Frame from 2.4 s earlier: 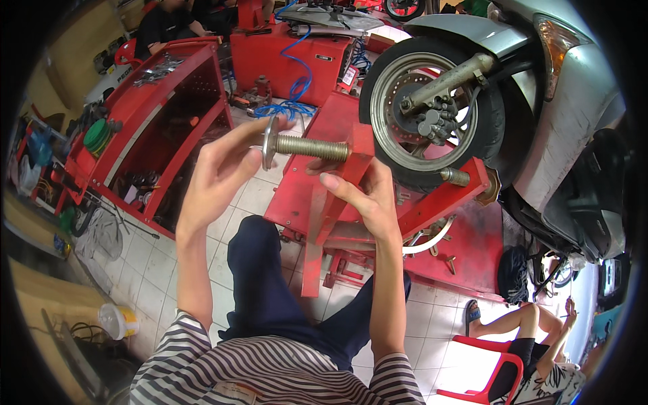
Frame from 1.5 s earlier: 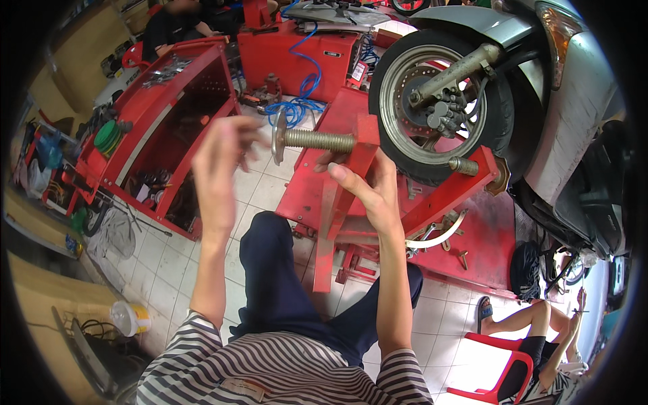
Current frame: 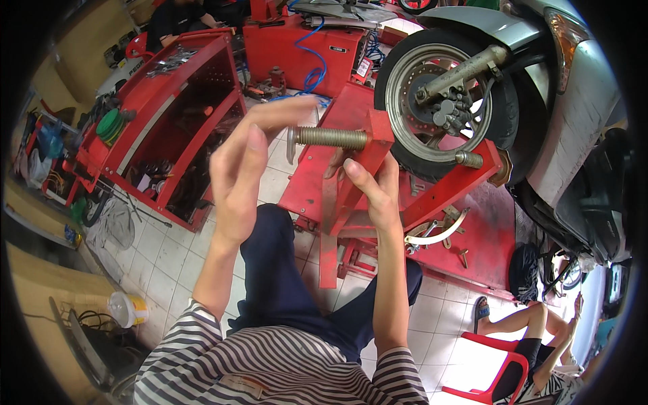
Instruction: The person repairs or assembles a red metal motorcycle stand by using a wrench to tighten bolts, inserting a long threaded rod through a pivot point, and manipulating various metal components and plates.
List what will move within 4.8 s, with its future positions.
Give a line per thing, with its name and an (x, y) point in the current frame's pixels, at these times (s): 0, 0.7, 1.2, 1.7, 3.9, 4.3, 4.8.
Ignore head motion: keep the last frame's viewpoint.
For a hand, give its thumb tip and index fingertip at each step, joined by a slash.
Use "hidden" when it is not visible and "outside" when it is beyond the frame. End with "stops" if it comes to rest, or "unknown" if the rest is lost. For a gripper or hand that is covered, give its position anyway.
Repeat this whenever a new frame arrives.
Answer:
red metal motorcycle stand: (369, 221) (390, 217) (385, 209) (380, 211) (387, 218) stops
long threaded rod with plate knob: (325, 138) (326, 136) (321, 119) (313, 117) (320, 118) (316, 119) (326, 121)
left hand: (255, 125)/(300, 111) (304, 147)/(291, 95) (297, 155)/(286, 107) (235, 110)/(274, 100) (273, 132)/(266, 112) (271, 101)/(291, 90) (267, 118)/(287, 127)
right hand: (345, 164)/(344, 139) (348, 157)/(349, 141) (340, 144)/(346, 130) (347, 140)/(351, 132) (340, 146)/(345, 134) stops

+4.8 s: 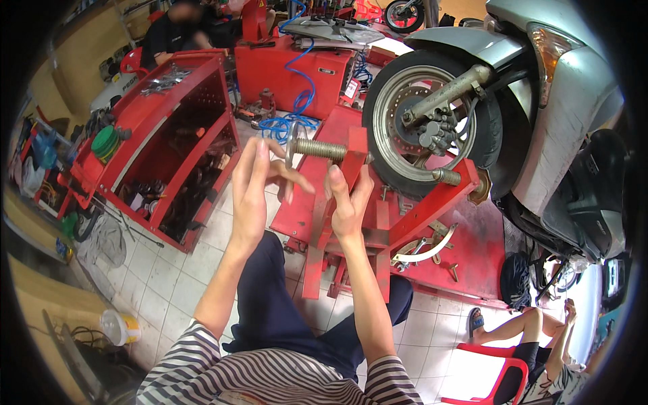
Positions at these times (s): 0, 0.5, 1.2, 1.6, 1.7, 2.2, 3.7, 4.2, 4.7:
long threaded rod with plate knob: (320, 149) (320, 150) (321, 151) (323, 150) (331, 152) (332, 152) (348, 156) (335, 151) (337, 154)
left hand: (265, 146)/(284, 154) (262, 137)/(269, 126) (247, 121)/(265, 110) (265, 118)/(299, 127) (255, 124)/(299, 132) (261, 116)/(288, 110) (267, 130)/(289, 109) (278, 143)/(280, 138) (283, 148)/(278, 137)

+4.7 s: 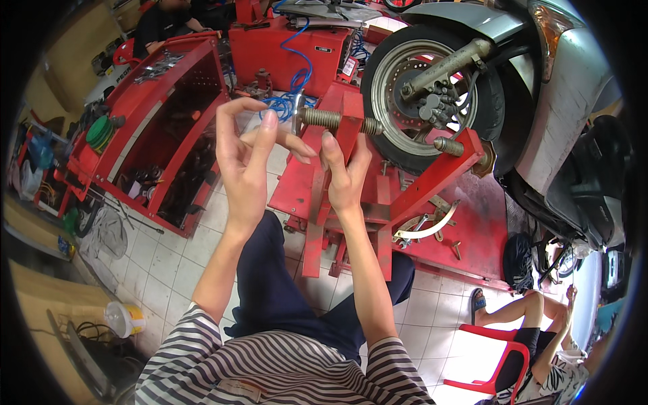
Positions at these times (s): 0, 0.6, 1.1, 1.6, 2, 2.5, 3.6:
long threaded rod with plate knob: (331, 120) (334, 122) (336, 120) (336, 119) (336, 119) (340, 120) (354, 122)
left hand: (273, 117)/(268, 106) (292, 112)/(279, 91) (296, 105)/(309, 107) (309, 118)/(310, 104) (297, 127)/(305, 94) (304, 125)/(304, 86) (303, 125)/(310, 97)

